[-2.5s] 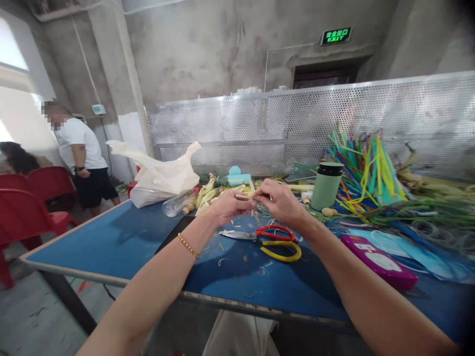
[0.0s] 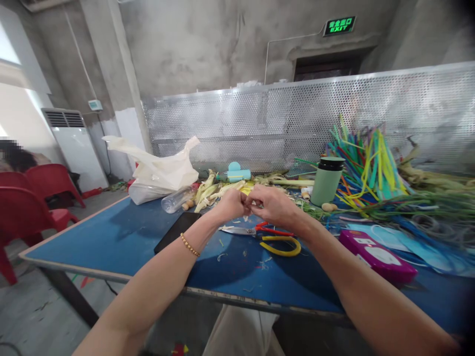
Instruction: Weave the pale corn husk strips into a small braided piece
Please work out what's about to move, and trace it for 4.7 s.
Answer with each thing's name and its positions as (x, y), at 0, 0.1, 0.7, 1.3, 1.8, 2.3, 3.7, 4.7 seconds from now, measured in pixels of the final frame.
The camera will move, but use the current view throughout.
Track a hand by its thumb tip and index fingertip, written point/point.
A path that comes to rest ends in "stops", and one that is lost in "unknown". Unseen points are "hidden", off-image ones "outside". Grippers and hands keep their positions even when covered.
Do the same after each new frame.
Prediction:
pale corn husk braid: (246, 203) (247, 203) (248, 188) (253, 190) (251, 188) (252, 188) (256, 191) (255, 194)
left hand: (249, 214)/(250, 215) (252, 215)/(251, 215) (254, 191)/(248, 192) (257, 192)/(252, 194) (252, 187)/(248, 188) (254, 190)/(254, 191) (258, 190)/(257, 193) (259, 191)/(255, 198)
right hand: (252, 206)/(250, 209) (252, 206)/(251, 209) (252, 194)/(253, 198) (258, 197)/(260, 202) (260, 198)/(260, 201) (255, 191)/(254, 196) (258, 185)/(261, 189) (260, 186)/(262, 190)

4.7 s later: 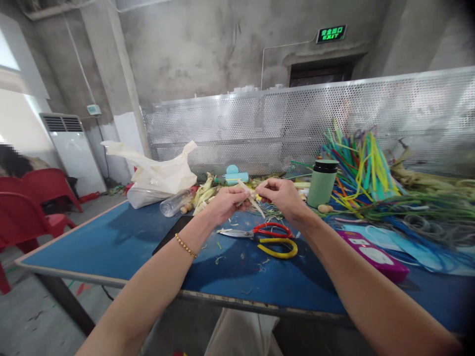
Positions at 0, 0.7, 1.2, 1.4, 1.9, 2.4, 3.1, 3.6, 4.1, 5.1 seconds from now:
pale corn husk braid: (251, 197) (254, 202) (255, 204) (252, 204) (248, 199) (250, 198) (243, 190) (241, 191) (240, 190) (253, 192)
left hand: (255, 194)/(251, 200) (258, 202)/(254, 208) (260, 207)/(255, 212) (261, 210)/(257, 214) (253, 198)/(250, 200) (252, 198)/(250, 201) (245, 188)/(244, 189) (246, 187)/(242, 189) (244, 185)/(241, 187) (260, 196)/(257, 197)
right hand: (256, 189)/(258, 193) (251, 193)/(254, 198) (251, 193)/(254, 197) (249, 195)/(252, 200) (250, 196)/(253, 201) (253, 198)/(252, 199) (243, 200)/(244, 212) (242, 202)/(244, 212) (240, 201)/(246, 215) (253, 189)/(257, 195)

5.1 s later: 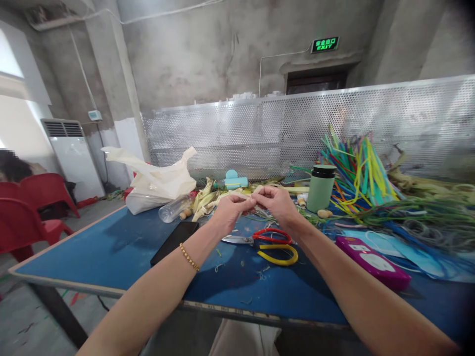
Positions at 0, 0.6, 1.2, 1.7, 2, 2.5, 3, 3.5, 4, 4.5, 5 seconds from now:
left hand: (259, 202)/(256, 203) (258, 203)/(254, 207) (254, 201)/(253, 203) (254, 202)/(253, 201) (254, 201)/(252, 203) (253, 199)/(249, 202) (251, 197)/(248, 202) (255, 199)/(251, 204) (255, 204)/(253, 208) (259, 210)/(254, 215) (258, 208)/(252, 213)

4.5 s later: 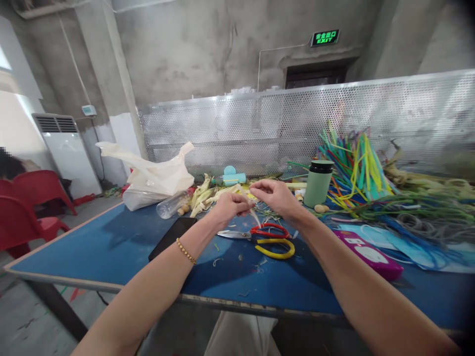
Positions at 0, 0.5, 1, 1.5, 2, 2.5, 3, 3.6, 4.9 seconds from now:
pale corn husk braid: (250, 201) (250, 201) (250, 203) (245, 200) (245, 198) (247, 197) (249, 198) (242, 193) (244, 191)
left hand: (257, 205)/(252, 210) (256, 203)/(250, 208) (261, 209)/(250, 214) (251, 198)/(244, 205) (253, 196)/(242, 206) (251, 198)/(247, 202) (251, 200)/(250, 202) (246, 192)/(243, 193) (249, 192)/(249, 197)
right hand: (252, 193)/(250, 194) (250, 197)/(252, 202) (249, 199)/(251, 202) (248, 200)/(254, 208) (249, 201)/(253, 207) (251, 199)/(253, 204) (253, 195)/(253, 198) (240, 203)/(247, 215) (243, 200)/(248, 207)

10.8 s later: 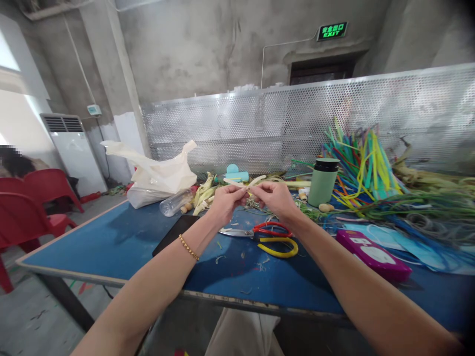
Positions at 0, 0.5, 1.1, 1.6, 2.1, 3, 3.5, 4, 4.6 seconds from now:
pale corn husk braid: (247, 189) (249, 192) (251, 198) (252, 193) (251, 193) (254, 191) (253, 201) stops
left hand: (251, 191)/(249, 193) (255, 192)/(250, 197) (259, 197)/(254, 204) (255, 195)/(256, 199) (255, 196)/(253, 198) (258, 196)/(256, 199) (257, 206)/(254, 208) (261, 205)/(254, 208) (259, 209)/(253, 209)

